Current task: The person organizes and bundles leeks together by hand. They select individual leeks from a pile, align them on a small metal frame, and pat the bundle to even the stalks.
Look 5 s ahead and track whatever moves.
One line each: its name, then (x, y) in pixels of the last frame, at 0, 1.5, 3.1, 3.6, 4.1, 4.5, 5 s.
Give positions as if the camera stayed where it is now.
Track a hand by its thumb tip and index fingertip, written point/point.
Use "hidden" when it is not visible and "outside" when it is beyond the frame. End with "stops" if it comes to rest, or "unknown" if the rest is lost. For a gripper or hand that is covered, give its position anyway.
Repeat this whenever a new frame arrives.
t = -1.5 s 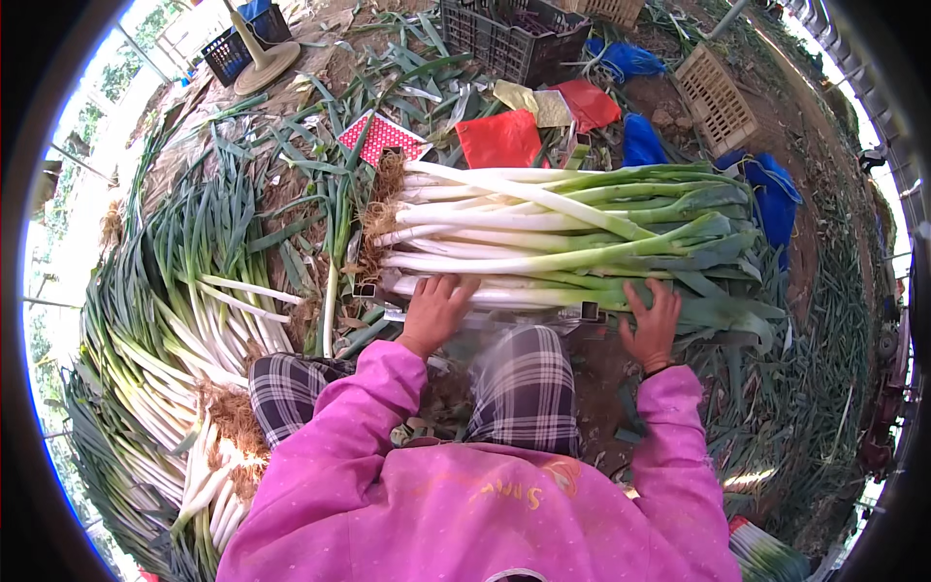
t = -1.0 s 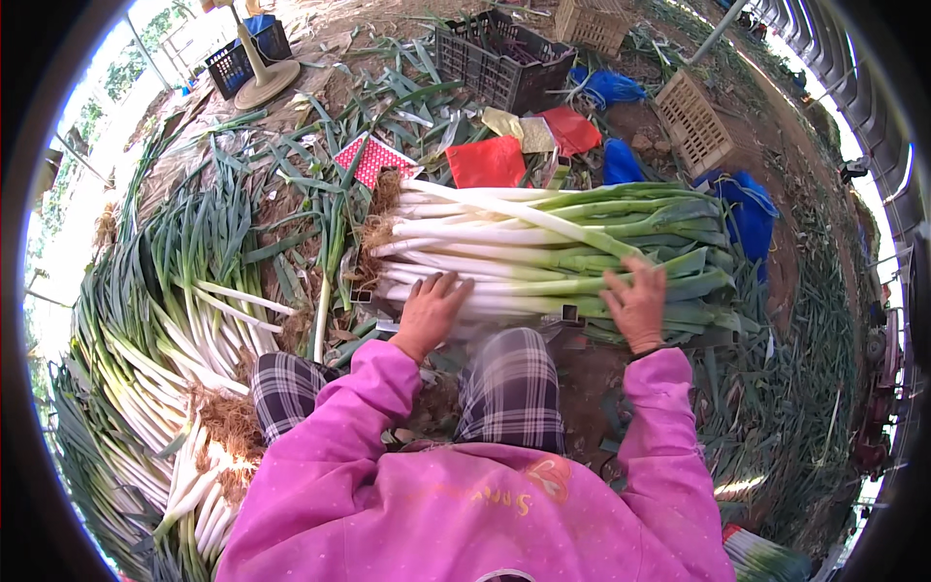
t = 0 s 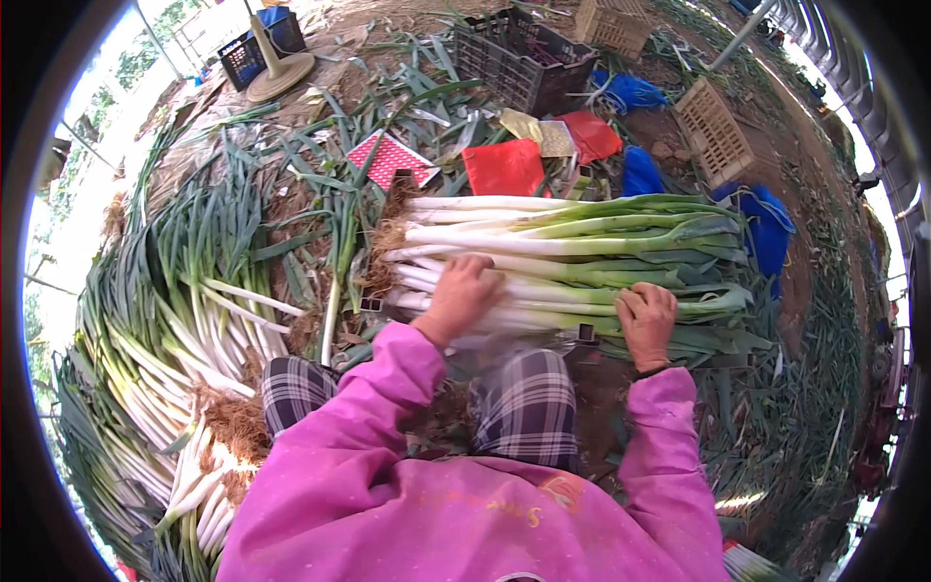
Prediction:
long leek with a bent leafy top: (560, 294) (542, 282) hidden hidden hidden hidden hidden
leek with long green leaves: hidden hidden hidden hidden hidden (180, 329) (199, 306)
left hand: (497, 288)/(506, 266) (449, 250)/(425, 217) (440, 236)/(427, 216) (440, 237)/(428, 219) (357, 214)/(359, 215) (207, 349)/(204, 345) (216, 306)/(209, 300)
right hand: (620, 300)/(625, 292) (628, 288)/(625, 275) (698, 239)/(702, 246) (652, 209)/(656, 188) (621, 237)/(625, 229) (636, 234)/(642, 225) (637, 245)/(641, 226)

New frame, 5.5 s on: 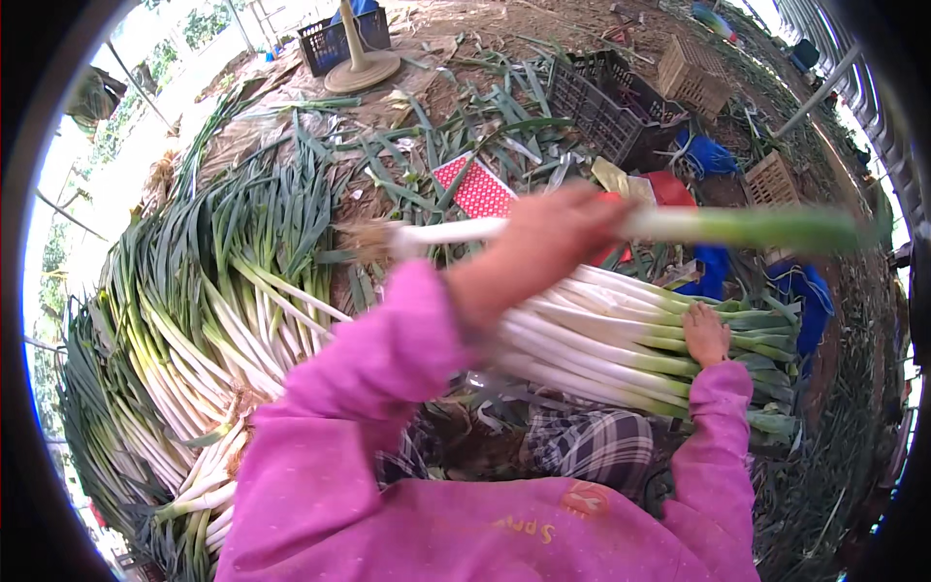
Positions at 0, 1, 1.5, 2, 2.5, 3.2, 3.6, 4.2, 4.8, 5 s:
leek with long green leaves: (662, 224) (665, 296) (661, 282) (642, 278) (639, 277) (643, 280) (642, 283) (637, 277) (648, 270) (646, 266)
left hand: (598, 240)/(621, 202) (608, 279)/(609, 266) (544, 265)/(533, 260) (494, 237)/(496, 233) (509, 244)/(508, 245) (497, 234)/(500, 225) (506, 240)/(505, 238) (506, 226)/(523, 217) (518, 246)/(524, 240) (512, 242)/(515, 239)
right hand: (685, 314)/(693, 302) (672, 322)/(683, 311) (677, 306)/(684, 295) (674, 296)/(678, 288) (674, 289)/(680, 289) (676, 291)/(680, 290) (680, 295)/(683, 287) (684, 295)/(684, 281) (700, 289)/(703, 277) (699, 285)/(705, 273)

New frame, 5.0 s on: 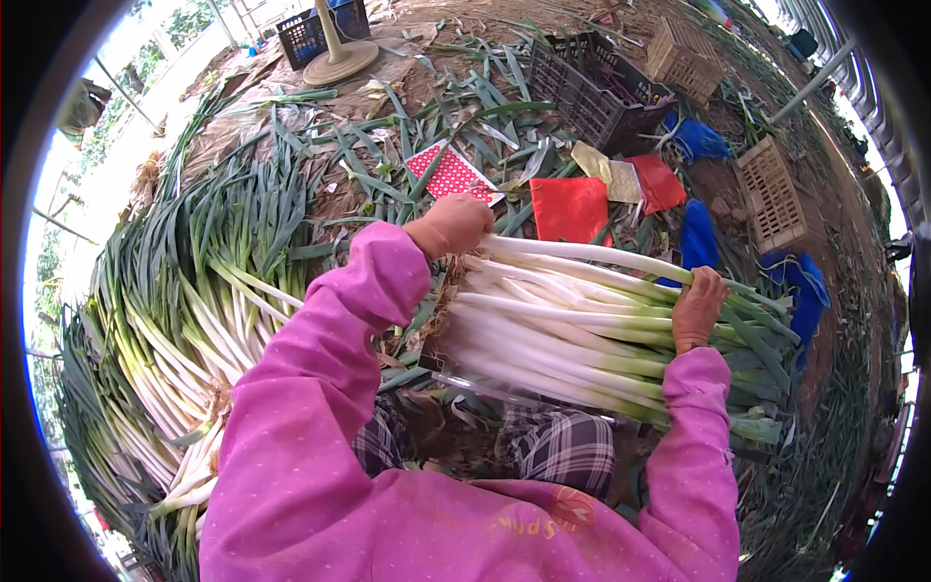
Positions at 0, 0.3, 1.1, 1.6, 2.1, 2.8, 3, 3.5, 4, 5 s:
leek with long green leaves: (626, 258) (602, 248) (635, 271) (611, 269) (611, 269) hidden hidden hidden hidden hidden
slender leek with dark leaves: hidden (370, 299) (370, 299) (370, 299) (368, 283) hidden hidden (841, 377) (809, 352) (609, 272)
left hand: (480, 232)/(485, 230) (365, 195)/(364, 195) (506, 239)/(504, 241) (363, 257)/(363, 256) (339, 337)/(332, 329) unknown
right hand: (687, 279)/(693, 266) (678, 282)/(681, 268) (674, 282)/(677, 272) (680, 283)/(680, 276) (690, 286)/(692, 271) (554, 95)/(536, 105) (909, 235)/(871, 194) (823, 490)/(825, 477) (805, 467)/(811, 465) (667, 295)/(667, 278)

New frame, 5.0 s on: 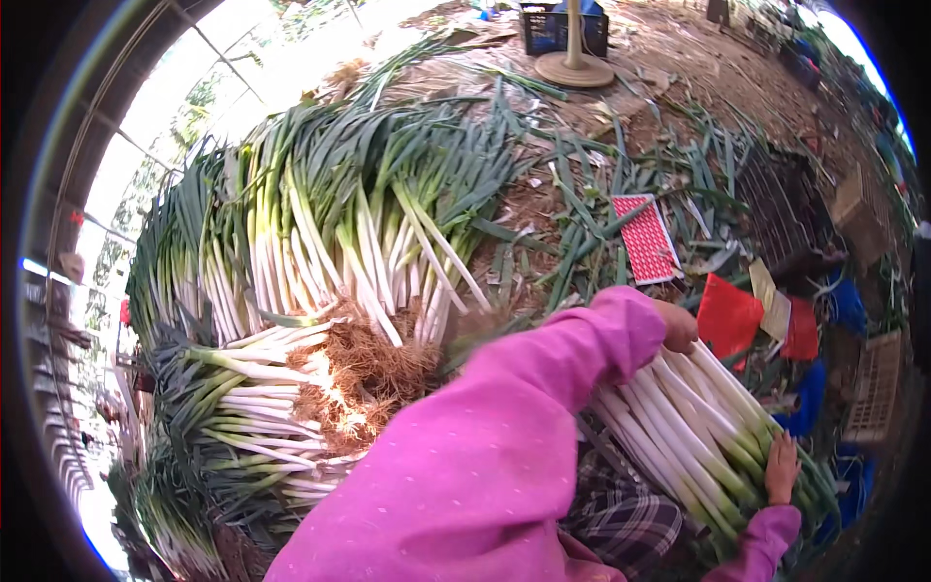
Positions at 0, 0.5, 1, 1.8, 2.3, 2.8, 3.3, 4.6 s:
pair of slim leeks: (416, 215) (416, 215) (435, 215) (436, 221) outside (860, 453) (774, 438) (771, 420)
left hand: (683, 345)/(687, 336) (464, 276)/(477, 263) (479, 290)/(478, 287) (490, 296)/(489, 290) unknown
right hand: (771, 444)/(779, 429) (779, 465)/(794, 441) unknown

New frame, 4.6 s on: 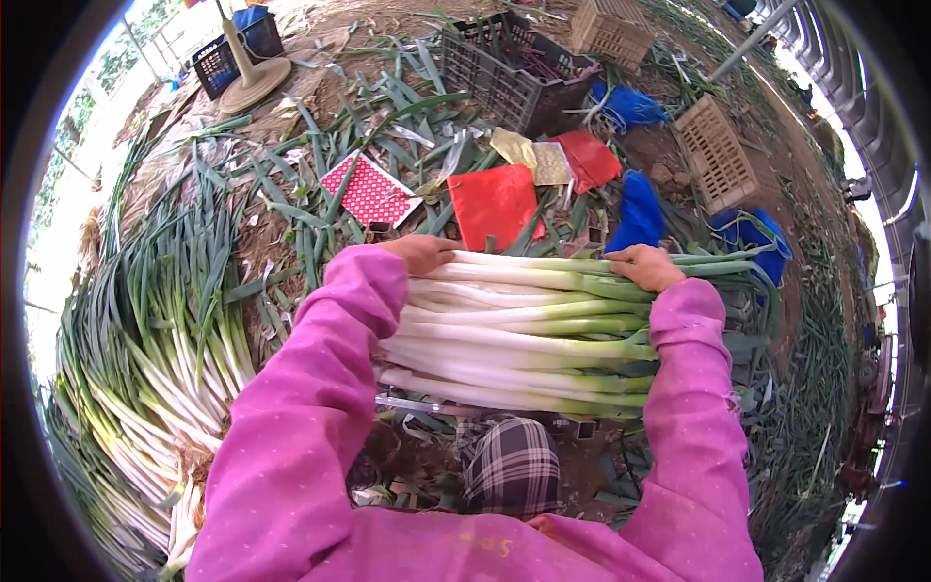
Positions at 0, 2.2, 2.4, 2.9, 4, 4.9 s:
pair of slim leeks: (567, 274) (543, 282) (543, 282) (543, 282) hidden hidden
left hand: (454, 256)/(458, 250) (452, 298)/(440, 254) (454, 290)/(436, 244) (447, 298)/(419, 254) (212, 568)/(199, 556) unknown
right hand: (611, 263)/(607, 252) (587, 372)/(587, 306) (608, 373)/(626, 315) (602, 364)/(626, 296) (582, 266)/(609, 224) (689, 287)/(714, 264)

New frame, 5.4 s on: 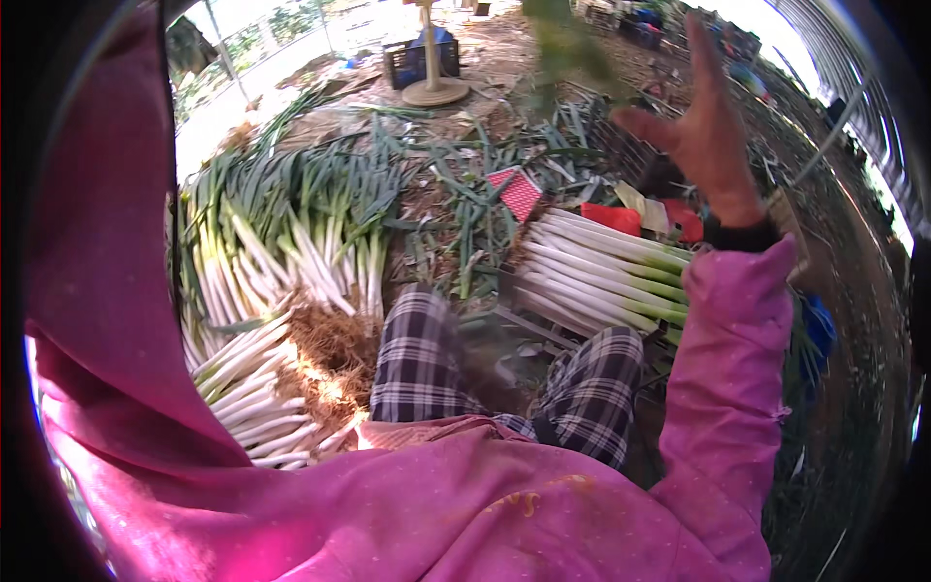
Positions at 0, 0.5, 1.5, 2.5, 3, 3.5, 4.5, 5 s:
thick leeks with broad leaves: (374, 239) (649, 242) (628, 270) (641, 266) stops
right hand: (618, 102)/(679, 21) (704, 286)/(701, 263) (715, 316)/(710, 303) (713, 316)/(713, 301) (696, 314)/(695, 295) (698, 302)/(702, 276) (688, 308)/(706, 273) (766, 365)/(787, 336)

